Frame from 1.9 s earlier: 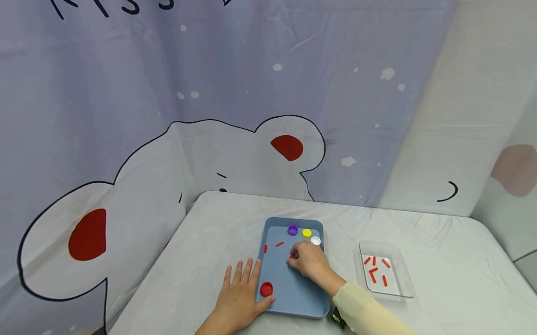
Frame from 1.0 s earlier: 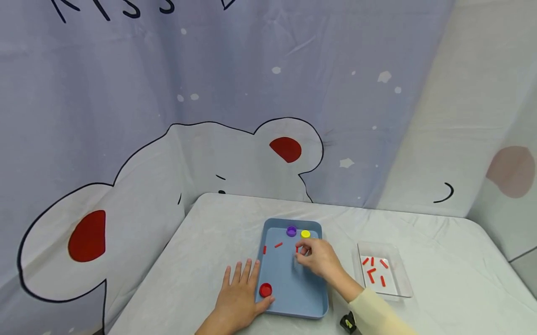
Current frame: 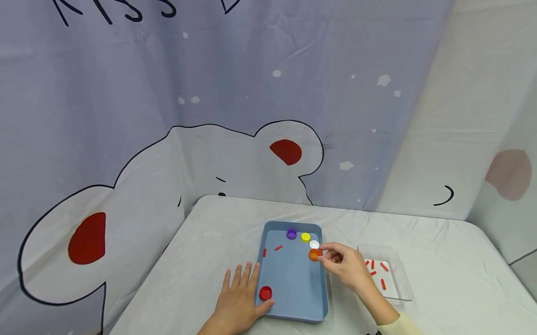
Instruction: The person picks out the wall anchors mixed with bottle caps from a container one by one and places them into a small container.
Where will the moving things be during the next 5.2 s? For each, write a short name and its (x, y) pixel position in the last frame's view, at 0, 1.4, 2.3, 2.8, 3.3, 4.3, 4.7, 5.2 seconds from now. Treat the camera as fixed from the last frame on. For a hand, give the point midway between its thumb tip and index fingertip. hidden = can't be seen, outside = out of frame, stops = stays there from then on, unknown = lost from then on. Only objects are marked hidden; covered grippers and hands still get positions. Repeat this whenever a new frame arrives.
red wall anchor: (320, 252) (358, 251) (381, 255) (388, 256) (388, 257) (382, 270) (380, 275) (380, 275)
right hand: (315, 253) (352, 251) (374, 255) (382, 257) (383, 256) (341, 248) (323, 245) (302, 242)

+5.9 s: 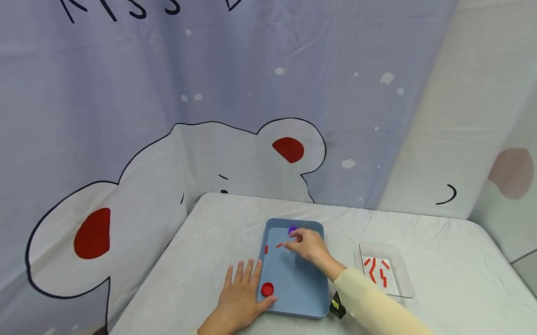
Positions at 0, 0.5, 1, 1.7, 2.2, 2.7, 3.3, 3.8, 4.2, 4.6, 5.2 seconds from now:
red wall anchor: (279, 245) (279, 245) (279, 245) (278, 247) (278, 246) hidden hidden (279, 241) (282, 237) (290, 235) (316, 241)
right hand: (284, 239) (279, 238) (278, 241) (277, 245) (276, 247) (276, 247) (276, 248) (275, 243) (277, 239) (286, 237) (311, 241)

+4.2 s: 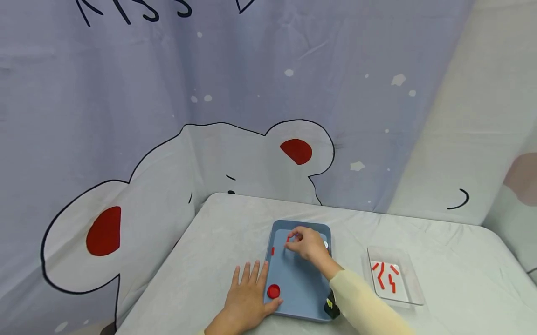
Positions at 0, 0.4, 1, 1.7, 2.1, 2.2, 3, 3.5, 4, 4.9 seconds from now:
red wall anchor: (289, 239) (298, 237) (324, 244) (364, 248) (389, 254) (391, 255) (409, 263) (396, 280) stops
right hand: (284, 240) (293, 239) (319, 243) (358, 247) (382, 253) (385, 254) (404, 263) (392, 254) (352, 245) (309, 239)

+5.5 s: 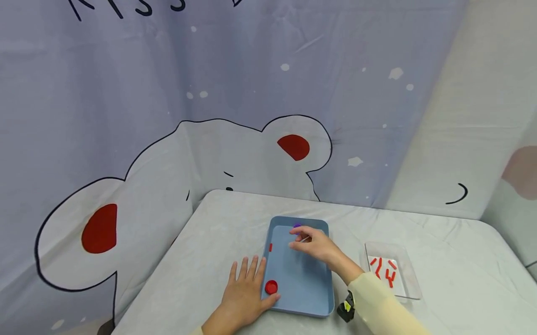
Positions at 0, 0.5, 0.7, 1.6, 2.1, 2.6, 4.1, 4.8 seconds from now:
red wall anchor: (270, 248) (270, 248) (270, 248) (270, 248) (271, 246) (272, 245) (314, 232) (358, 232)
right hand: (287, 238) (275, 234) (272, 234) (269, 245) (268, 247) (270, 247) (310, 234) (354, 234)

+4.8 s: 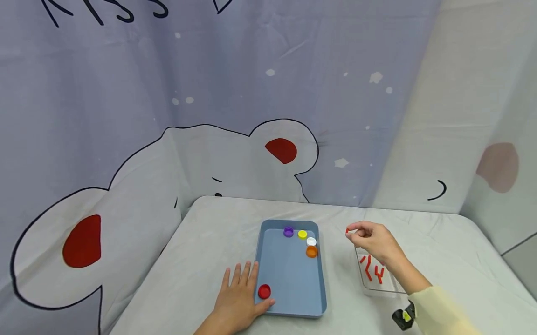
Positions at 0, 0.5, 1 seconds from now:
red wall anchor: (347, 231) (371, 242) hidden
right hand: (342, 233) (365, 244) unknown

